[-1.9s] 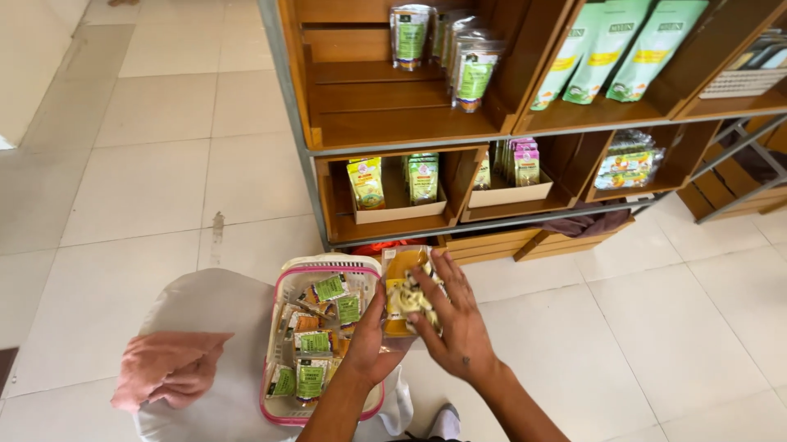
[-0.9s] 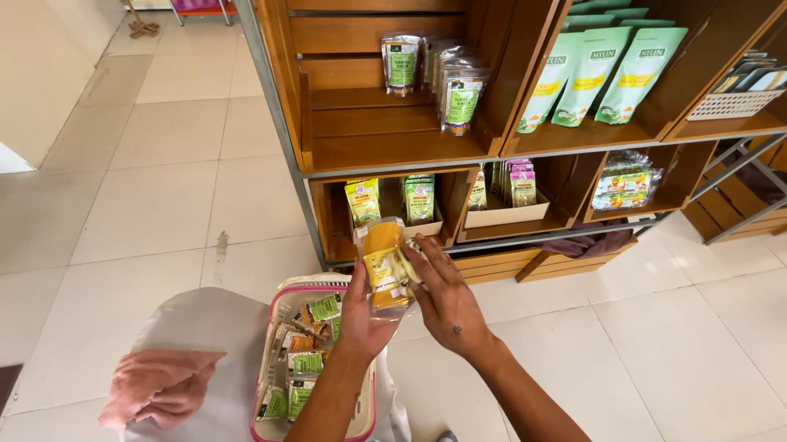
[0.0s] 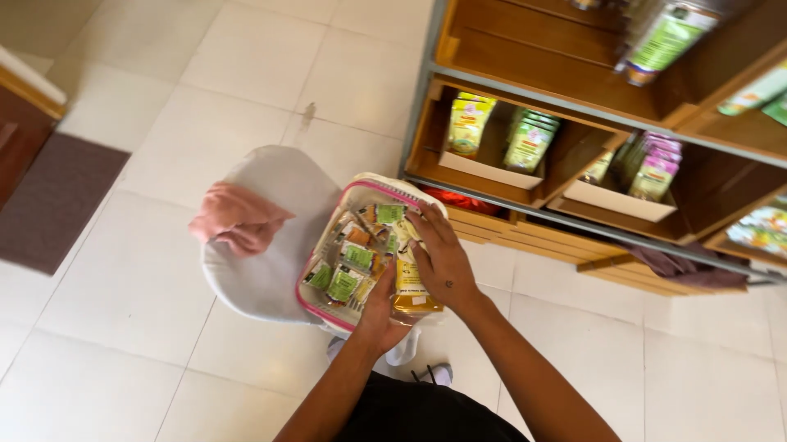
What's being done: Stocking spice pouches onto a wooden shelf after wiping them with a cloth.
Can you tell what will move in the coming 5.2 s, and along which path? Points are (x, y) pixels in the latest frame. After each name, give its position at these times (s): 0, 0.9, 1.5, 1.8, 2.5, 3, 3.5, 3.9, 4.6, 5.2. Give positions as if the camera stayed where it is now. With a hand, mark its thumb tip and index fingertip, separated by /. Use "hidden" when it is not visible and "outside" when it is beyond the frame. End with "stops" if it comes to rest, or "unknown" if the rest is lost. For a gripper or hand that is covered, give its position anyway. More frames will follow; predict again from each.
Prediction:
pale yellow patterned cloth: (414, 233) (378, 243) (474, 191) (472, 231) (498, 245) (598, 167) (634, 49) (616, 21) outside outside
turmeric ginger pouch with green label: (414, 273) (364, 255) (450, 226) (481, 213) (491, 228) (581, 143) (616, 36) (604, 12) outside outside
left hand: (388, 262)/(416, 256) (354, 242)/(377, 257) (431, 212)/(447, 196) (443, 210)/(480, 204) (473, 218)/(493, 214) (567, 144)/(562, 121) (605, 28)/outside (592, 6)/outside outside outside
right hand: (412, 252)/(405, 219) (385, 252)/(372, 226) (471, 217)/(475, 163) (473, 270)/(467, 210) (504, 280)/(506, 229) (596, 159)/(605, 138) (626, 43)/(649, 16) (613, 26)/outside outside outside

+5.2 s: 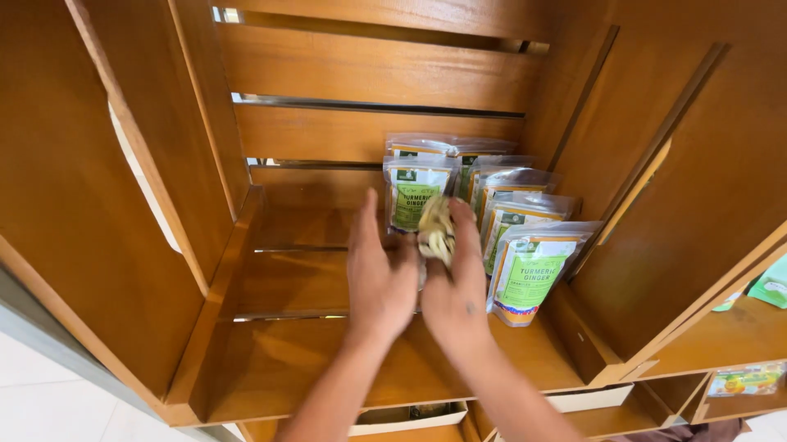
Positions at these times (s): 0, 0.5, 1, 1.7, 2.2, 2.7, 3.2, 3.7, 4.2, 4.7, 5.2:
pale yellow patterned cloth: (435, 231) hidden hidden outside outside hidden hidden hidden hidden outside outside

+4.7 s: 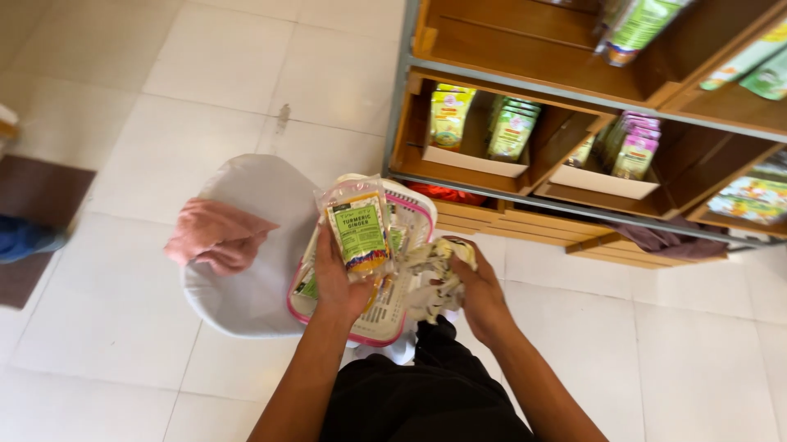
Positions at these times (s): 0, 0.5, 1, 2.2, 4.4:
pale yellow patterned cloth: (439, 276) (431, 280) (428, 277) (434, 287) (457, 274)
turmeric ginger pouch with green label: (360, 231) (322, 258) (349, 285) (332, 276) (441, 273)
left hand: (322, 229)/(350, 213) (292, 261)/(313, 242) (324, 282)/(346, 270) (304, 274)/(326, 262) (427, 243)/(453, 253)
right hand: (452, 260)/(442, 241) (450, 262)/(437, 250) (440, 261)/(427, 250) (448, 277)/(437, 260) (457, 327)/(467, 304)

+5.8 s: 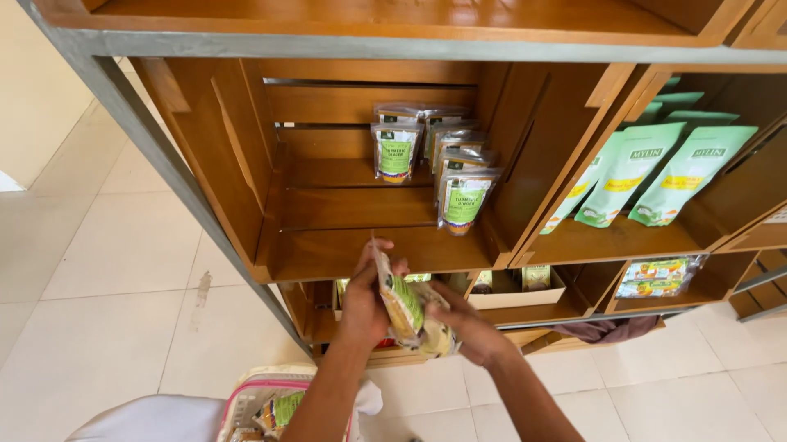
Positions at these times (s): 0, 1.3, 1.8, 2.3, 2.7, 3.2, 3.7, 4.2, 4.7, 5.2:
pale yellow patterned cloth: (437, 329) (419, 235) (414, 231) (409, 232) (406, 222) (406, 222) (397, 212) (291, 348) outside outside
turmeric ginger pouch with green label: (401, 301) (404, 184) (403, 173) (399, 163) (399, 151) (399, 155) (405, 169) stops
left hand: (381, 258)/(391, 248) (396, 200)/(378, 170) (396, 185)/(378, 159) (394, 179)/(374, 146) (397, 177)/(368, 147) (397, 169)/(370, 151) (386, 188)/(359, 173) (270, 349)/(273, 336) outside outside
right hand: (433, 304)/(422, 289) (404, 199)/(412, 189) (406, 196)/(417, 172) (401, 187)/(415, 164) (402, 185)/(407, 169) (402, 197)/(407, 176) (391, 217)/(393, 192) (289, 353)/(281, 341) outside outside

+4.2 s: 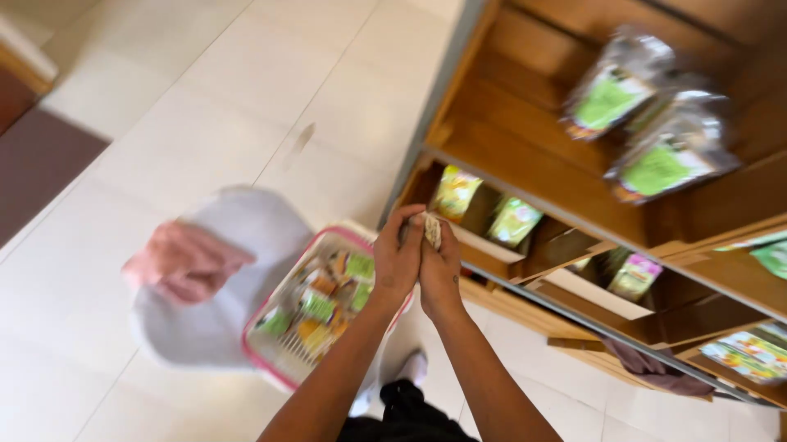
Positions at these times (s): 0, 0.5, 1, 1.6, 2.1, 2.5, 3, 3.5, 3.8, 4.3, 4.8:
pale yellow patterned cloth: (430, 230) (311, 382) (365, 373) (373, 379) (378, 372) (364, 377) (401, 412) (389, 402) (471, 377) outside (409, 396)
turmeric ginger pouch with green label: (273, 323) (273, 323) (283, 325) (287, 345) (327, 369) (334, 357) (331, 379) (355, 419) (364, 433) (379, 405) (377, 417)
left hand: (419, 220)/(422, 211) (300, 364)/(303, 357) (290, 341)/(287, 325) (291, 368)/(284, 350) (302, 364)/(305, 350) (298, 323)/(322, 313) (299, 331)/(344, 316) (335, 360)/(382, 348) (342, 372)/(389, 360) (342, 358)/(391, 347) (364, 371)/(377, 347)
right hand: (424, 233)/(420, 219) (315, 355)/(319, 349) (357, 370)/(360, 361) (366, 381)/(370, 371) (378, 366)/(373, 359) (345, 377)/(345, 355) (377, 425)/(394, 388) (379, 419)/(394, 392) (472, 373)/(494, 351) outside (397, 396)/(414, 378)

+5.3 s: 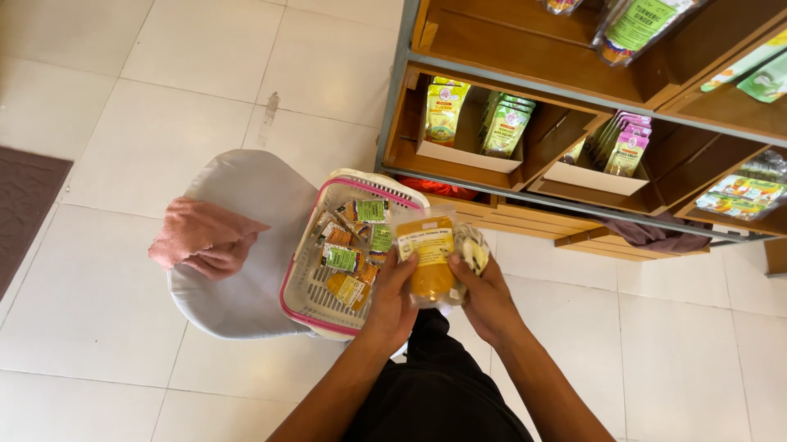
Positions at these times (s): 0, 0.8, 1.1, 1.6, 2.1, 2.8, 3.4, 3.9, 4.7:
pale yellow patterned cloth: (471, 252) (421, 266) (434, 243) (401, 302) (500, 298) (568, 217) (591, 187) (606, 152) (600, 59)
turmeric ginger pouch with green label: (428, 255) (405, 276) (432, 296) (411, 262) (466, 245) (548, 163) (568, 115) (578, 101) (593, 7)
left hand: (413, 258)/(416, 241) (372, 257)/(411, 252) (409, 272)/(442, 273) (381, 250)/(420, 258) (457, 242)/(464, 226) (552, 162)/(545, 138) (565, 75)/(613, 70) (542, 73)/(552, 94) (594, 13)/outside
right hand: (450, 258)/(451, 238) (419, 282)/(418, 257) (436, 252)/(437, 231) (409, 311)/(402, 286) (488, 267)/(492, 248) (557, 192)/(562, 183) (582, 152)/(579, 138) (593, 122)/(589, 112) (592, 37)/(601, 26)

